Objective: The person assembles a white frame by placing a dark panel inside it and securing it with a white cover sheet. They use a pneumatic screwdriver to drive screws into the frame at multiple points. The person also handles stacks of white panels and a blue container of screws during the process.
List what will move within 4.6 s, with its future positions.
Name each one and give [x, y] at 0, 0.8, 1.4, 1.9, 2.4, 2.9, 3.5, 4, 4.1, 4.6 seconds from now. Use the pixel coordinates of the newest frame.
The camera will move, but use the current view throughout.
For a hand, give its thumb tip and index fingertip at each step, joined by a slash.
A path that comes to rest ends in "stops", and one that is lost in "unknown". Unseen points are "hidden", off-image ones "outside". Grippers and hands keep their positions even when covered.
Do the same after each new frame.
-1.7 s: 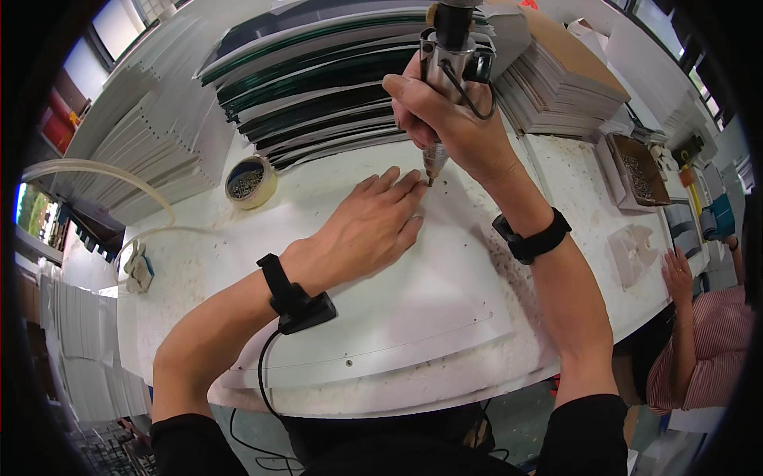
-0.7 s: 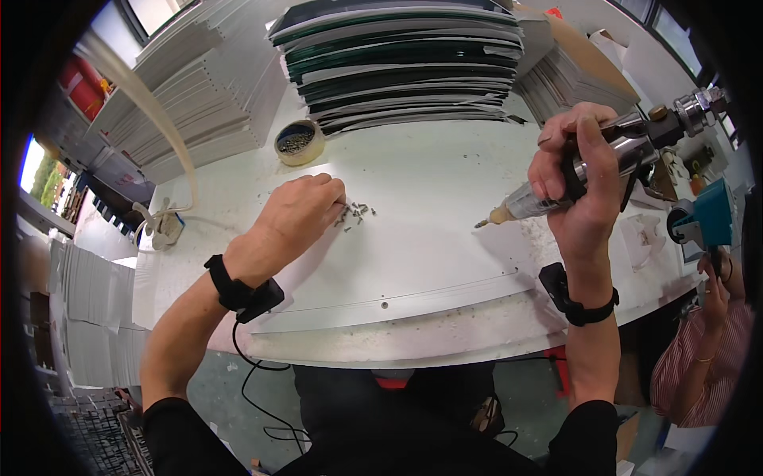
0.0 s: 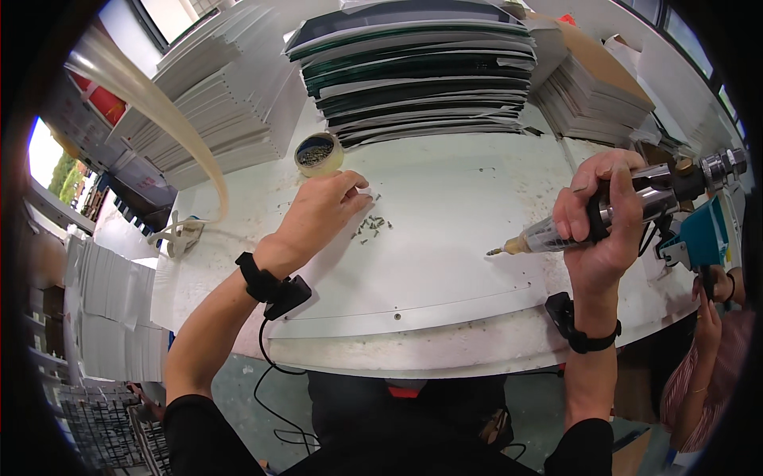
silver pneumatic screwdriver: [622, 203] [644, 223] [629, 233] [646, 221] [637, 204] [620, 191] [601, 191] [595, 199] stops
translucent air hose: [173, 121] [173, 152] [217, 106] [201, 139] [200, 153] [193, 151] [197, 117] [209, 115] stops
small metal screw: hidden [436, 259] [460, 283] [491, 284] [507, 287] [516, 287] [478, 296] stops
left hand: [363, 202]/[361, 188] [436, 259]/[430, 251] [463, 283]/[459, 270] [486, 288]/[485, 274] [498, 290]/[509, 275] [492, 312]/[507, 264] [359, 245]/[361, 233] [317, 243]/[317, 234] [324, 243]/[321, 236] [326, 241]/[330, 230]
right hand: [626, 167]/[603, 171] [667, 180]/[634, 183] [671, 188]/[642, 188] [652, 175]/[622, 180] [584, 183]/[579, 194] [550, 204]/[549, 214] [594, 150]/[571, 164] [601, 163]/[580, 172] [605, 165]/[585, 173] [612, 158]/[588, 172]

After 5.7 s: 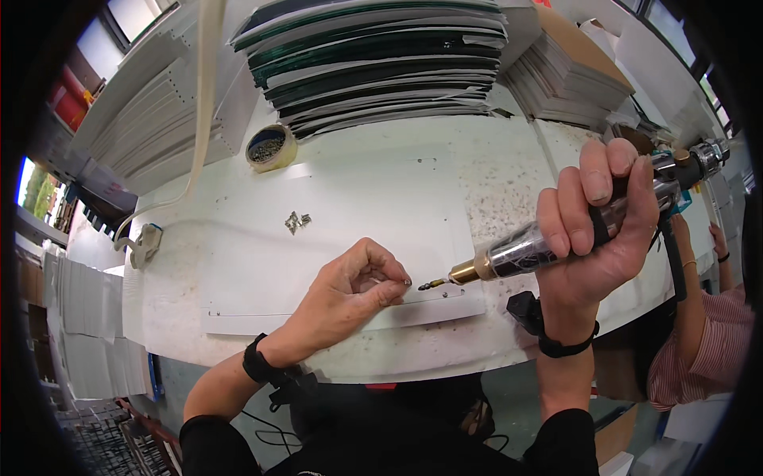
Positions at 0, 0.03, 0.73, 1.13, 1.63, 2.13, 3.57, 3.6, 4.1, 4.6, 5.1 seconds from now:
silver pneumatic screwdriver: [590, 223] [590, 222] [590, 223] [618, 217] [595, 177] [589, 183] [606, 198] [610, 203] [589, 218] [585, 217] [560, 114]
translucent air hose: [206, 101] [212, 101] [201, 105] [120, 156] [131, 158] [115, 192] [94, 189] [98, 183] [102, 174] [103, 166] [134, 132]
small metal screw: [408, 283] [409, 283] [420, 285] [447, 279] [453, 281] stops
small metal screw: hidden hidden hidden hidden hidden hidden [343, 230] [343, 230] [416, 271] [416, 270] [445, 218]
left hand: [401, 286]/[391, 274] [403, 286]/[392, 273] [417, 289]/[408, 274] [445, 281]/[442, 265] [448, 280]/[452, 269] [447, 273]/[456, 260] [318, 234]/[313, 229] [333, 241]/[327, 237] [400, 274]/[395, 258] [402, 274]/[401, 259] [435, 224]/[437, 211]
right hand: [650, 170]/[618, 166] [652, 171]/[622, 164] [651, 170]/[616, 173] [660, 162]/[612, 168] [549, 142]/[531, 166] [520, 161]/[515, 177] [632, 155]/[585, 156] [642, 156]/[592, 155] [657, 168]/[622, 161] [652, 161]/[612, 155] [523, 65]/[501, 85]

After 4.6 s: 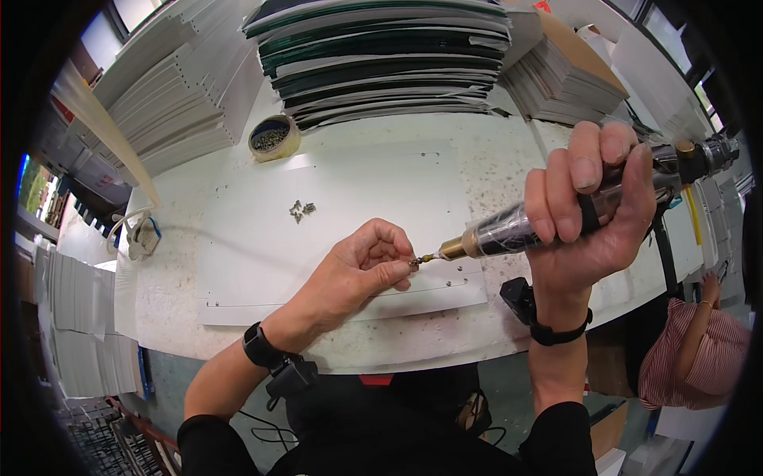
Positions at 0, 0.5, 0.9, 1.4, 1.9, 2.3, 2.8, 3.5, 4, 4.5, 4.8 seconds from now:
silver pneumatic screwdriver: [588, 205] [567, 112] [553, 107] [527, 97] [514, 97] [571, 155] [593, 155] [586, 182] [583, 185] [562, 92] [500, 50]
translucent air hose: [113, 137] [153, 101] [157, 112] [159, 112] [110, 155] [105, 136] [110, 138] [164, 80] [164, 90] [150, 90] [154, 89]
small metal screw: [415, 263] [446, 211] stops
small metal screw: hidden hidden hidden hidden hidden hidden hidden [418, 256] [417, 258] [434, 190] [441, 157]
left hand: [408, 263]/[406, 249] [438, 216]/[440, 203] [438, 208]/[444, 202] [429, 201]/[441, 187] [431, 203]/[440, 187] [292, 204]/[295, 193] [294, 204]/[292, 199] [409, 253]/[411, 247] [410, 252]/[412, 242] [427, 193]/[428, 179] [428, 167]/[432, 151]
right hand: [647, 156]/[612, 150] [538, 67]/[514, 84] [513, 68]/[498, 88] [482, 70]/[481, 107] [457, 92]/[460, 112] [582, 114]/[552, 123] [591, 119]/[561, 125] [649, 128]/[610, 135] [647, 133]/[610, 131] [564, 39]/[526, 57] [460, 19]/[458, 46]

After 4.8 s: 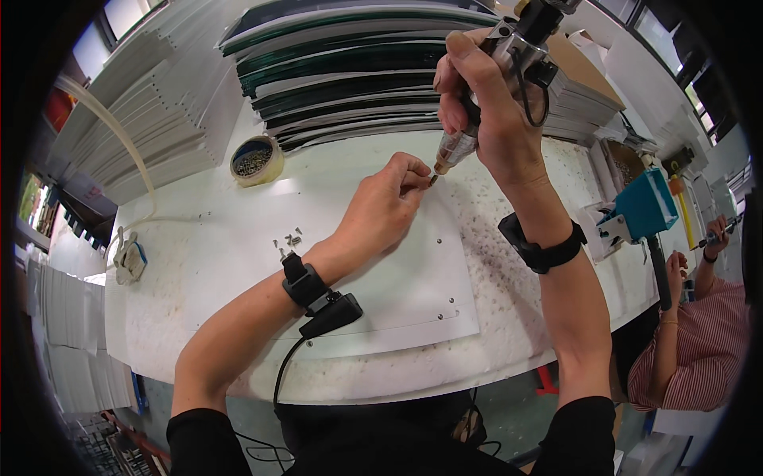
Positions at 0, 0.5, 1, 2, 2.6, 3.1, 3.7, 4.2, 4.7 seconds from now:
silver pneumatic screwdriver: [501, 74] [490, 79] [458, 81] [531, 238] [441, 317] [399, 330] [262, 308] [230, 290] [223, 292]
translucent air hose: [119, 129] [130, 129] [101, 175] [65, 210] [96, 217] [101, 230] [41, 294] [45, 300] [48, 315]
small metal screw: [430, 182] [426, 183] [422, 187] [408, 194] [408, 194] [408, 194] hidden hidden hidden
small metal screw: hidden hidden hidden hidden [348, 320] [351, 319] [333, 317] [309, 333] [312, 332]
left hand: [417, 191]/[421, 174] [411, 185]/[417, 169] [407, 184]/[413, 169] [278, 241]/[271, 237] [309, 344]/[305, 329] [310, 345]/[301, 326] [305, 333]/[300, 314] [308, 359]/[301, 329] [305, 354]/[302, 331]
right hand: [458, 38]/[453, 67] [450, 46]/[451, 76] [402, 85]/[412, 102] [563, 175]/[514, 187] [568, 209]/[467, 244] [523, 228]/[411, 274] [199, 286]/[241, 277] [176, 299]/[225, 287] [177, 332]/[220, 307]

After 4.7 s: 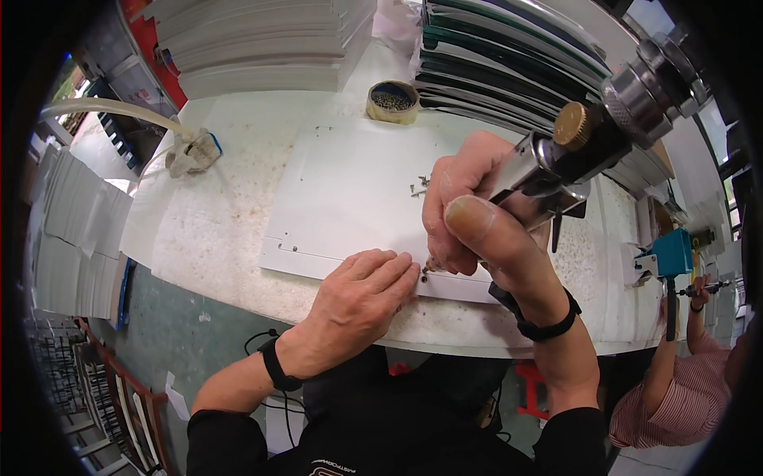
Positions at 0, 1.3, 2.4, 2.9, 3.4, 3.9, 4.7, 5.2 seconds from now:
silver pneumatic screwdriver: [548, 173] [626, 180] [610, 181] [604, 168] [515, 40] [502, 48] [487, 52] [562, 62]
translucent air hose: [125, 108] [191, 7] [301, 23] [286, 32] outside outside [198, 18] [186, 11]
small metal screw: hidden hidden [425, 240] [425, 237] [435, 144] stops
left hand: [402, 293]/[413, 268] [401, 192]/[407, 183] [428, 228]/[420, 225] [427, 224]/[426, 219] [421, 146]/[429, 144] [418, 148]/[427, 145] [401, 169]/[423, 145] [409, 182]/[415, 175]
right hand: [441, 194]/[456, 195] [648, 145]/[614, 149] [666, 141]/[633, 139] [663, 123]/[628, 120] outside/[479, 26] [471, 13]/[465, 44] [444, 33]/[448, 57] [542, 23]/[518, 46]

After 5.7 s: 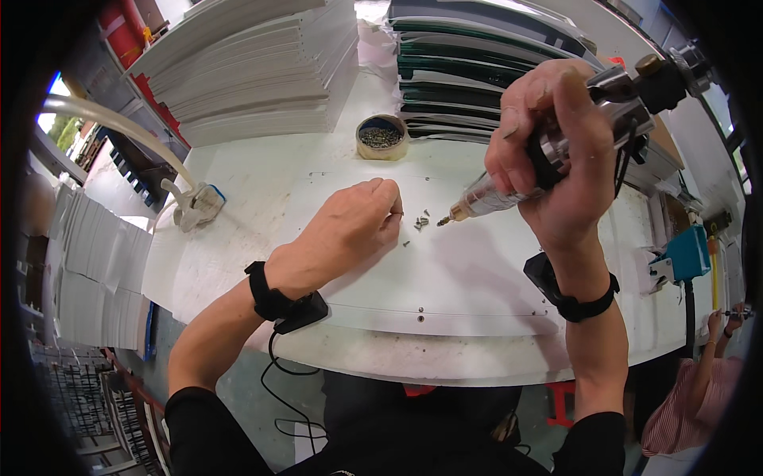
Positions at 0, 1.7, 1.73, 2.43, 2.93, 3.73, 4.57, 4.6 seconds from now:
silver pneumatic screwdriver: [578, 133] [186, 216] [189, 214] [202, 199] [428, 93] [564, 152] [307, 162] [304, 163]
translucent air hose: [129, 129] [72, 278] [72, 276] [74, 284] [85, 223] [97, 160] [130, 182] [130, 183]
small metal screw: hidden [254, 290] [254, 290] [207, 303] hidden hidden hidden hidden
left hand: [390, 220]/[385, 213] [289, 288]/[283, 272] [289, 289]/[283, 272] [295, 310]/[290, 295] [355, 272]/[354, 260] [394, 244]/[397, 233] [294, 273]/[287, 268] [293, 273]/[287, 268]
right hand: [587, 76]/[536, 101] [137, 188]/[171, 205] [139, 188]/[172, 204] [166, 242]/[199, 239] [380, 7]/[372, 63] [573, 75]/[523, 117] [323, 24]/[276, 87] [321, 24]/[272, 88]

